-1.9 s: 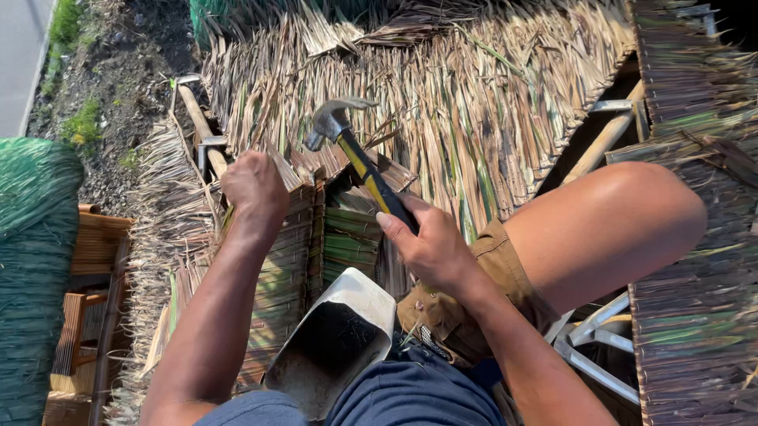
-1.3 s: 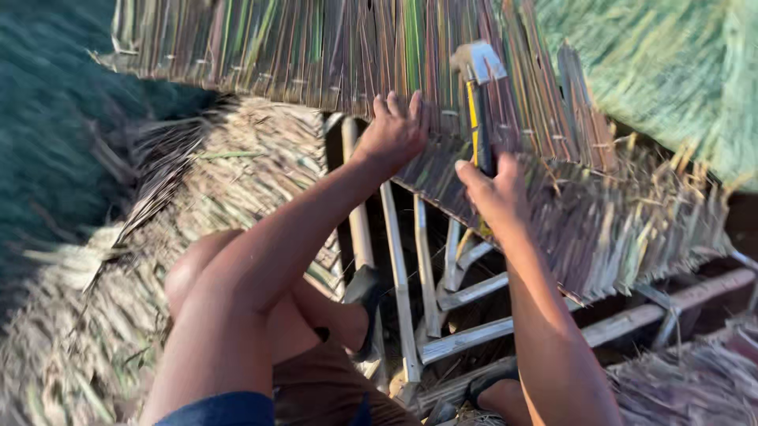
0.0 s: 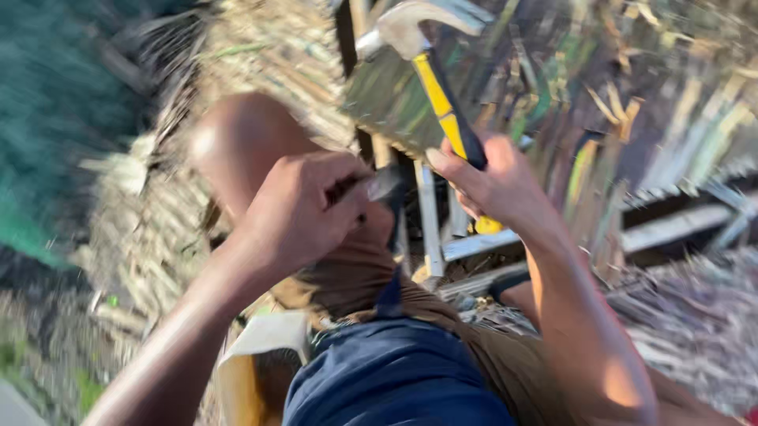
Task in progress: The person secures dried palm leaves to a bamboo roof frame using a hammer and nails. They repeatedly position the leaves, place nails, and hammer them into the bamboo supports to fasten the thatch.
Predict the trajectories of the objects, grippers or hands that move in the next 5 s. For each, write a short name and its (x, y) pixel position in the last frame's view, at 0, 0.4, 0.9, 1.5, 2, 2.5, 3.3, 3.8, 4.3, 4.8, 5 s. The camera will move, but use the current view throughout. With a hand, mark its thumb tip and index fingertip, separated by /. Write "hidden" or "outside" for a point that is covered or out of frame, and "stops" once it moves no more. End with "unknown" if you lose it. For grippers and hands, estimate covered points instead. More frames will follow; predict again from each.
yellow and black claw hammer: (444, 106) (172, 359) (233, 305) (660, 216) (694, 193) (648, 128) (645, 171) (639, 174) (653, 173) (632, 192) (633, 191)
stitched palm leaf thatch panel: (521, 118) (444, 243) (444, 243) (543, 142) (618, 117) (572, 23) (549, 49) (555, 47) (562, 37) stops
left hand: (356, 193)/(360, 182) (288, 369)/(288, 343) (281, 375)/(287, 361) (510, 221)/(506, 218) (570, 135)/(568, 135) (529, 80)/(527, 79) (488, 103)/(488, 99) (499, 100)/(497, 101) (598, 163)/(604, 160) (598, 175)/(604, 171) (596, 175)/(602, 171)
right hand: (439, 161)/(455, 175) (220, 393)/(241, 369) (280, 346)/(294, 325) (650, 244)/(665, 256) (679, 220)/(693, 212) (629, 132)/(629, 143) (623, 167)/(625, 170) (614, 170)/(618, 174) (633, 179)/(635, 181) (620, 209)/(611, 226) (619, 208)/(611, 226)

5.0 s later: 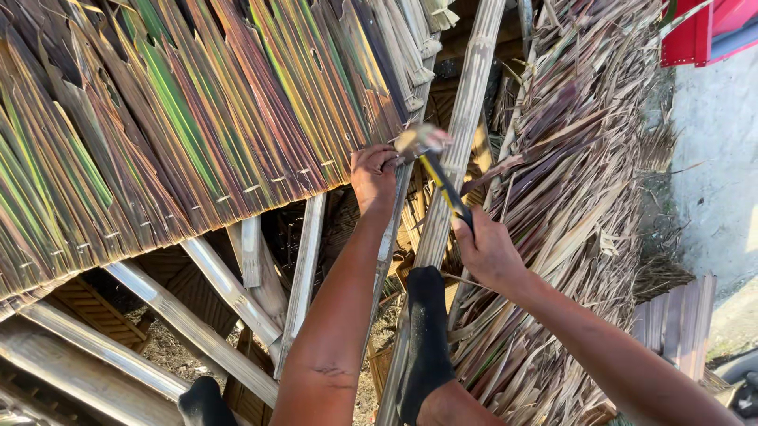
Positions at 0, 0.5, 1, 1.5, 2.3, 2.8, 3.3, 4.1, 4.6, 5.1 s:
yellow and black claw hammer: (443, 181) (443, 176) (443, 190) (448, 190) (455, 195) (445, 190) (443, 193) (401, 215) outside outside
stitched palm leaf thatch panel: (178, 130) (179, 136) (191, 141) (201, 136) (202, 129) (199, 128) (193, 141) (241, 120) stops
left hand: (394, 165)/(393, 159) (387, 169)/(389, 165) (370, 175)/(368, 169) (376, 169)/(372, 169) (388, 161)/(424, 200) (385, 156)/(416, 196) (383, 162)/(411, 184) (350, 266)/(345, 261) outside outside
right hand: (455, 223)/(466, 233) (453, 219)/(465, 229) (454, 219)/(470, 235) (456, 220)/(473, 231) (460, 224)/(475, 234) (463, 213)/(473, 218) (457, 223)/(465, 224) (432, 243)/(452, 257) outside outside

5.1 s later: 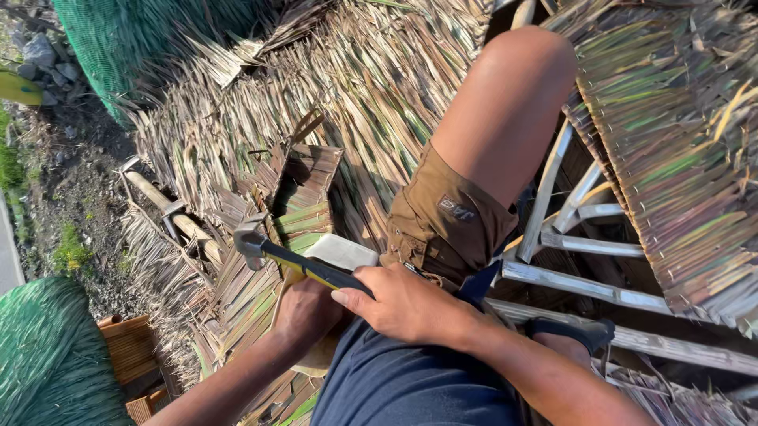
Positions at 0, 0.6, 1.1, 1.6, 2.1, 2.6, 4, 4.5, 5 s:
yellow and black claw hammer: (302, 264) (549, 126) (650, 204) (624, 196) (611, 202) (615, 203) (600, 205) (609, 201) (647, 213)
stitched palm leaf thatch panel: (693, 178) (693, 178) (693, 178) (648, 116) (641, 110) (645, 107) (621, 111) (608, 115) (608, 111)
left hand: (340, 294)/(337, 286) (467, 263)/(468, 262) (601, 150)/(600, 153) (578, 116)/(576, 114) (560, 115)/(563, 112) (600, 173)/(604, 174) (570, 161)/(559, 163) (538, 186)/(536, 180) (531, 186)/(532, 179)
right hand: (337, 295)/(360, 296) (592, 217)/(557, 233) (645, 206)/(624, 218) (615, 199)/(596, 212) (599, 208)/(591, 223) (604, 209)/(589, 223) (584, 214)/(572, 222) (594, 207)/(581, 217) (637, 198)/(624, 199)

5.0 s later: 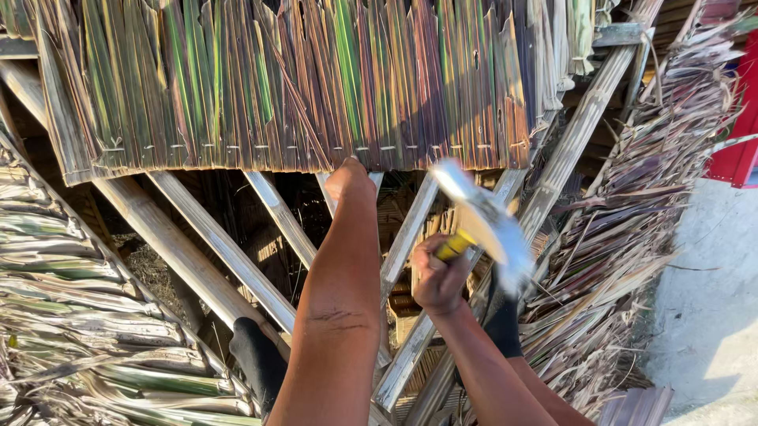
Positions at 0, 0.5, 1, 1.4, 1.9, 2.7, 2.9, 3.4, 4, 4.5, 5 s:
yellow and black claw hammer: (462, 239) (405, 199) (418, 170) (417, 159) (416, 193) outside outside outside (417, 212) (342, 174) (277, 158)
stitched palm leaf thatch panel: (308, 89) (308, 95) (313, 94) (304, 84) (357, 84) (357, 84) (357, 84) (357, 84) (357, 84) (391, 71) (358, 77)
left hand: (361, 196)/(353, 184) (362, 205)/(351, 178) (350, 179)/(338, 159) (356, 185)/(353, 152) (328, 211)/(326, 200) outside outside outside (309, 210)/(309, 199) (205, 116)/(201, 115) (180, 154)/(175, 152)
right hand: (437, 253)/(429, 237) (407, 239)/(413, 244) (414, 219)/(418, 220) (411, 199)/(413, 210) (416, 237)/(422, 230) outside outside outside (428, 237)/(434, 257) (345, 186)/(360, 205) (293, 186)/(314, 194)

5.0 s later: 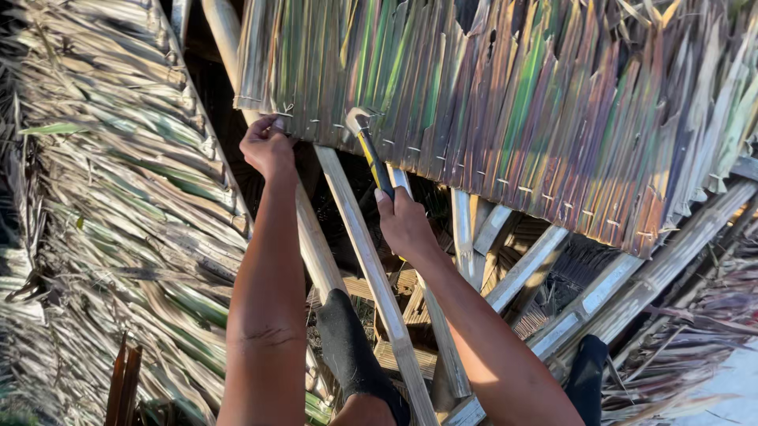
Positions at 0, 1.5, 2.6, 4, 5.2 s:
yellow and black claw hammer: (377, 168) (373, 164) (386, 182) (350, 184) (528, 349)
stitched palm leaf thatch panel: (474, 118) (455, 113) (460, 127) (458, 118) (517, 225)
left hand: (281, 124)/(278, 119) (322, 149)/(323, 143) (299, 135)/(291, 131) (348, 152)/(344, 182) (289, 192)/(287, 186)
right hand: (382, 200)/(394, 214) (373, 201)/(383, 210) (387, 208)/(401, 221) (357, 204)/(368, 215) (514, 420)/(519, 415)

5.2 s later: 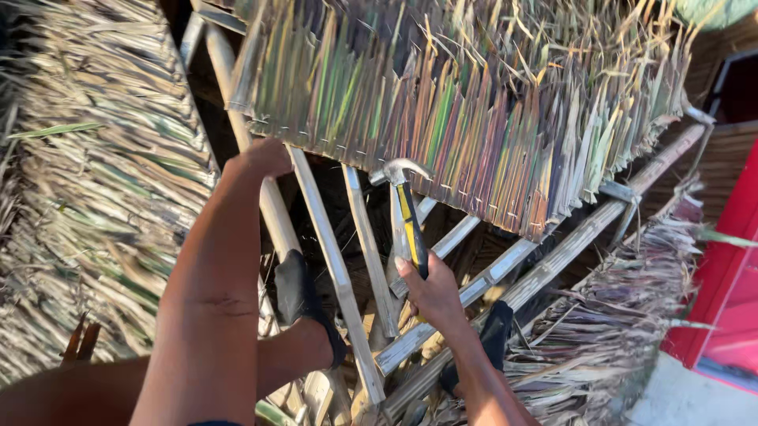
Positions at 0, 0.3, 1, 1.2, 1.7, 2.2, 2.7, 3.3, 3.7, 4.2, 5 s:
yellow and black claw hammer: (410, 222) (267, 317) outside outside outside (422, 188) (473, 239) (515, 205) (561, 257) outside outside
stitched palm leaf thatch panel: hidden hidden outside outside outside (142, 149) (407, 200) (452, 173) (513, 212) outside outside
left hand: (277, 168)/(276, 166) (93, 182)/(81, 194) outside outside outside (265, 221)/(262, 167) (410, 250)/(428, 225) (433, 222)/(448, 205) (460, 329)/(474, 306) outside outside
right hand: (399, 262)/(406, 271) (291, 382)/(307, 377) outside outside outside (378, 264)/(391, 178) (453, 236)/(453, 234) (485, 217)/(490, 213) (520, 242)/(539, 239) outside outside

